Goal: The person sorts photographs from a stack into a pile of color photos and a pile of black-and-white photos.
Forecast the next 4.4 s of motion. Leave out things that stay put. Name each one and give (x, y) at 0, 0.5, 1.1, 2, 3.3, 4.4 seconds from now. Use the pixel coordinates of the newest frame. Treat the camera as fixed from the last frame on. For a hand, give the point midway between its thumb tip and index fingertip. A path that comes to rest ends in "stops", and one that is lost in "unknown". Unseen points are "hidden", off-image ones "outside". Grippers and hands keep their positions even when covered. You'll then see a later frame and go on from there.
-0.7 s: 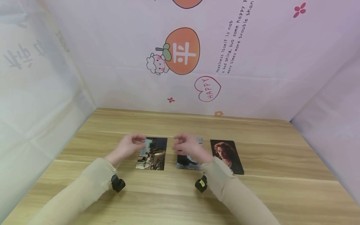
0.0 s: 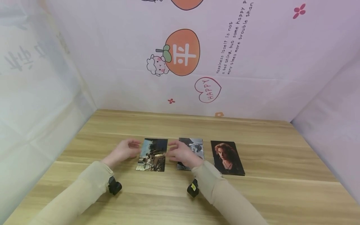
color photo of an outdoor scene: (153, 155) (153, 155) (153, 155) (154, 152) (178, 153) (216, 153)
left hand: (145, 147) (145, 147) (145, 148) (146, 147) (168, 148) (207, 148)
right hand: (170, 149) (167, 150) (167, 150) (170, 149) (193, 149) (230, 150)

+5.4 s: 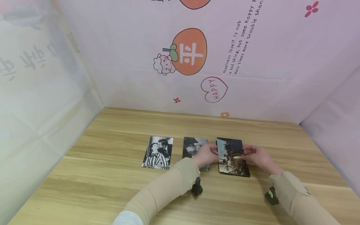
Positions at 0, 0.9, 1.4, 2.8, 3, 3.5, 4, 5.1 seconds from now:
left hand: (222, 152) (222, 155) (222, 155) (187, 145) (179, 144) (160, 144) (153, 146) (149, 144)
right hand: (246, 155) (247, 155) (247, 155) (214, 147) (205, 146) (185, 145) (175, 146) (172, 146)

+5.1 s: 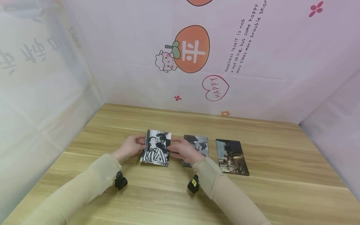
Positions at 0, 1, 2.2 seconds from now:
black-and-white photo of couple with striped shirt: (157, 148) (175, 145) (197, 148)
left hand: (149, 142) (166, 141) (189, 144)
right hand: (173, 144) (192, 142) (213, 146)

